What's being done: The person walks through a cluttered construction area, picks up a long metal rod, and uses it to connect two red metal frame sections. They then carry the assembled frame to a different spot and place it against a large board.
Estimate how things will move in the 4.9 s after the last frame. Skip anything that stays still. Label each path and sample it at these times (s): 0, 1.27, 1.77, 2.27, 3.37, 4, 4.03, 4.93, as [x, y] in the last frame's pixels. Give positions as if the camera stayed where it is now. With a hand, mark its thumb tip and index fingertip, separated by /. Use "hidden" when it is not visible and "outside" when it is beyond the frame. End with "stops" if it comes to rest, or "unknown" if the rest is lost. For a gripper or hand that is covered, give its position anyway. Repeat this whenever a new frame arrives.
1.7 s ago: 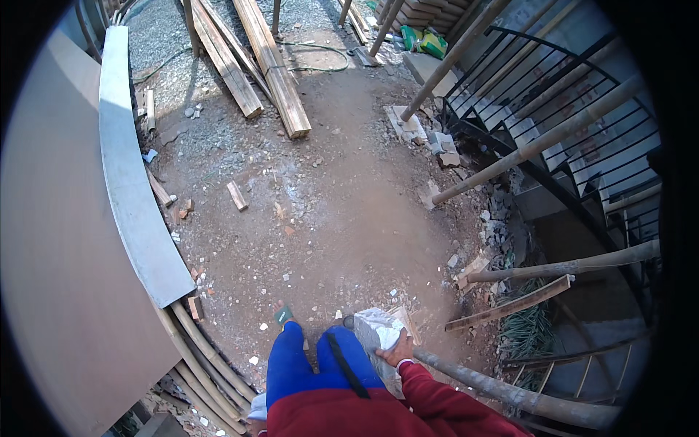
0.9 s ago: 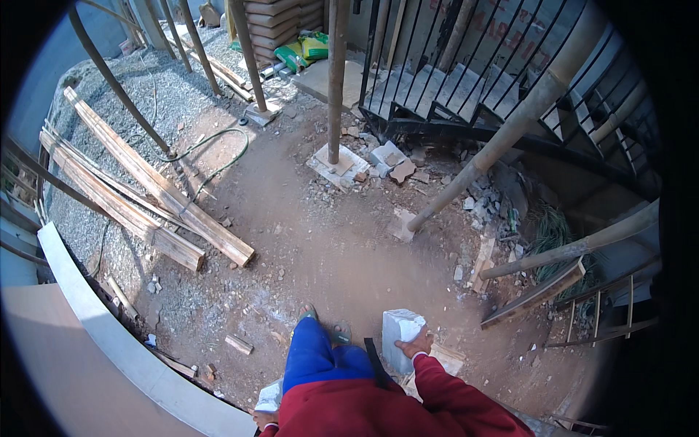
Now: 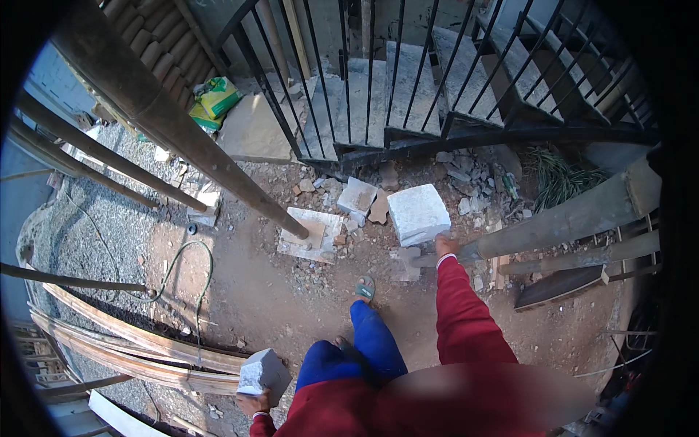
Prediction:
small pale concrete block: [263, 376] [387, 197] hidden hidden hidden hidden hidden hidden
left hand: [266, 391]/[236, 395] [340, 275]/[339, 271] [387, 343]/[383, 343] [449, 394]/[448, 391] [482, 430]/[480, 426] [517, 433]/[513, 434] [517, 433]/[513, 433] [550, 404]/[546, 405]
right hand: [432, 234]/[444, 232] [349, 393]/[346, 394] [327, 413]/[319, 411] outside outside outside outside [582, 396]/[580, 396]

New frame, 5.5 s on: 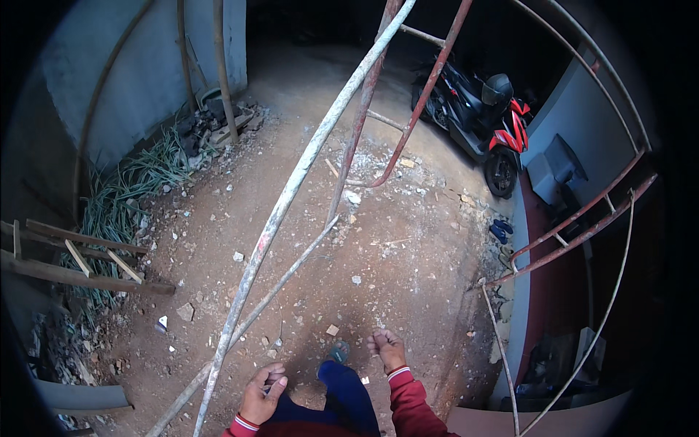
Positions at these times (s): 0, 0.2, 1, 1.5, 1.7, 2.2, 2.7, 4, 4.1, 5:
whitish metal brace rod: [278, 213] [278, 213] [341, 89] [322, 92] [317, 89] [301, 87] [305, 90] [315, 92] [315, 92] [320, 67]
red metal scaffold frame: [437, 71] [437, 71] [437, 71] [437, 71] [437, 71] [437, 71] [437, 71] [437, 71] [437, 71] outside
left hand: [285, 384]/[279, 370] [312, 313]/[301, 296] [383, 61]/[369, 41] [374, 56]/[366, 43] [369, 57]/[363, 42] [355, 56]/[349, 41] [357, 57]/[351, 42] [368, 59]/[362, 47] [368, 58]/[361, 46] [382, 33]/[369, 39]
right hand: [375, 332]/[372, 333] [416, 244]/[412, 242] outside/[411, 2] outside/[417, 4] outside/[412, 4] [413, 2]/[408, 4] outside/[411, 2] outside outside [443, 14]/[445, 20]

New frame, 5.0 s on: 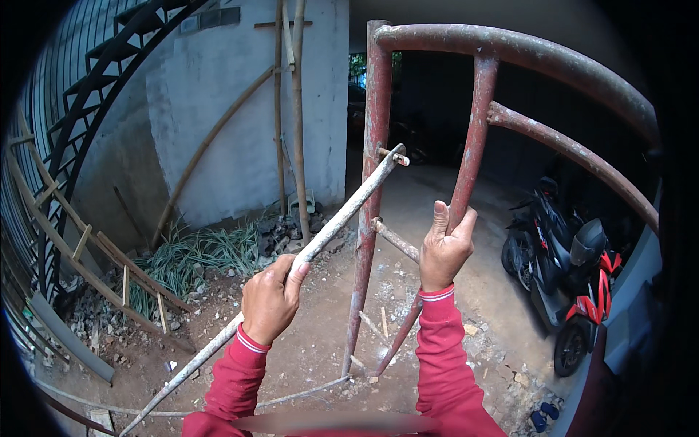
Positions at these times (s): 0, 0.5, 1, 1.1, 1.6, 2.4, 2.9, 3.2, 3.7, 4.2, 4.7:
whitish metal brace rod: [303, 259] [299, 259] [290, 257] [283, 259] [239, 312] [218, 340] [374, 222] [380, 219] [274, 316] [254, 301] [254, 301]
red metal scaffold frame: [474, 147] [474, 153] [472, 157] [476, 151] [477, 151] [477, 129] [480, 125] [473, 138] [446, 178] [428, 267] [413, 298]
left hand: [304, 262]/[295, 266] [303, 266]/[295, 265] [303, 263]/[292, 264] [300, 262]/[291, 267] [357, 214]/[338, 208] [365, 201]/[344, 207] [381, 212]/[359, 216] [391, 222]/[367, 224] [360, 246]/[346, 231] [392, 328]/[369, 312] [400, 370]/[378, 367]
right hand: [439, 203]/[454, 208] [443, 204]/[449, 214] [441, 206]/[444, 213] [443, 205]/[444, 213] [490, 193]/[445, 181] [446, 195]/[444, 203] [443, 192]/[444, 201] [437, 194]/[435, 202] [447, 189]/[438, 194] [483, 222]/[442, 209] [405, 360]/[405, 360]

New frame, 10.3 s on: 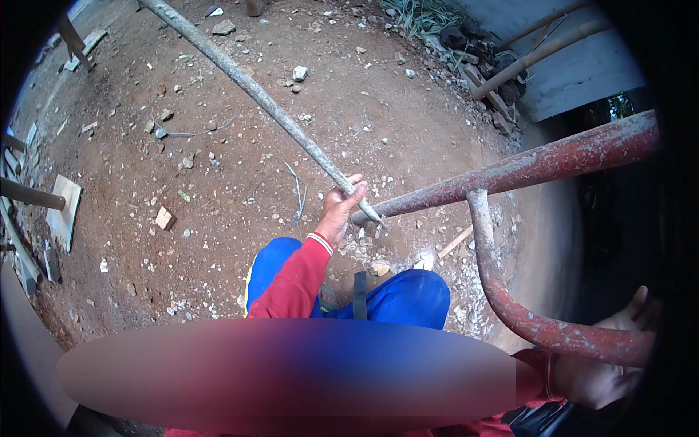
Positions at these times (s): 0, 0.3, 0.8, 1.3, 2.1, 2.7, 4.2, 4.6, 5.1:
grey metal brace rod: [246, 83] [231, 69] [174, 83] hidden hidden hidden hidden hidden hidden
red metal scaffold frame: [535, 326] [584, 345] [584, 345] hidden hidden hidden hidden hidden hidden
left hand: [362, 184]/[363, 181] [353, 168]/[352, 189] [335, 198]/[337, 205] [287, 195]/[282, 193] [88, 26]/[113, 42] unknown
right hand: [617, 357]/[630, 320] [386, 247]/[382, 253] [435, 258]/[429, 248] unknown

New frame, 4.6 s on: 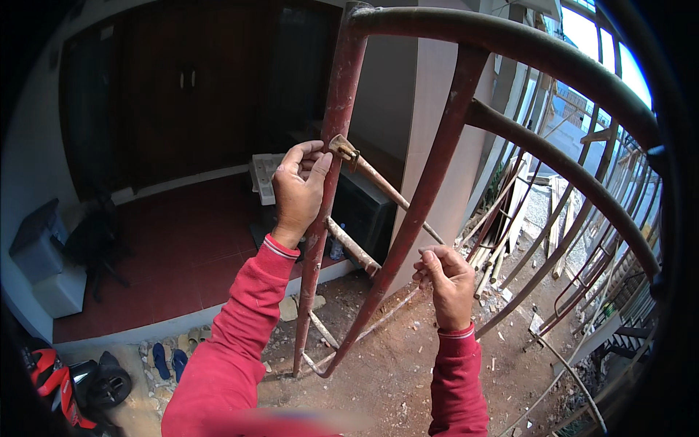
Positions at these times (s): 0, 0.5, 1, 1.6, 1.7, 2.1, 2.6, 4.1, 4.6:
rusty metal brace rod: [393, 194] [370, 173] [376, 177] [381, 187] [374, 186] [361, 178] [359, 183] [376, 201] [365, 202]
red metal scaffold frame: [481, 115] [481, 115] [481, 115] [487, 124] [489, 125] [475, 120] [481, 125] [465, 120] [477, 112]
left hand: [328, 157]/[319, 144] [334, 148]/[332, 149] [334, 149]/[333, 149] [333, 168]/[314, 143] [342, 177]/[318, 151] [354, 188]/[323, 167] [362, 177]/[348, 176] [337, 191]/[315, 171] [329, 215]/[318, 201]
right hand: [428, 256]/[421, 254] [355, 168]/[358, 184] [368, 161]/[376, 182] [342, 191]/[356, 163] [349, 181]/[359, 178] [355, 172]/[361, 178] [354, 174]/[362, 178] [365, 189]/[383, 199] [357, 197]/[370, 202]

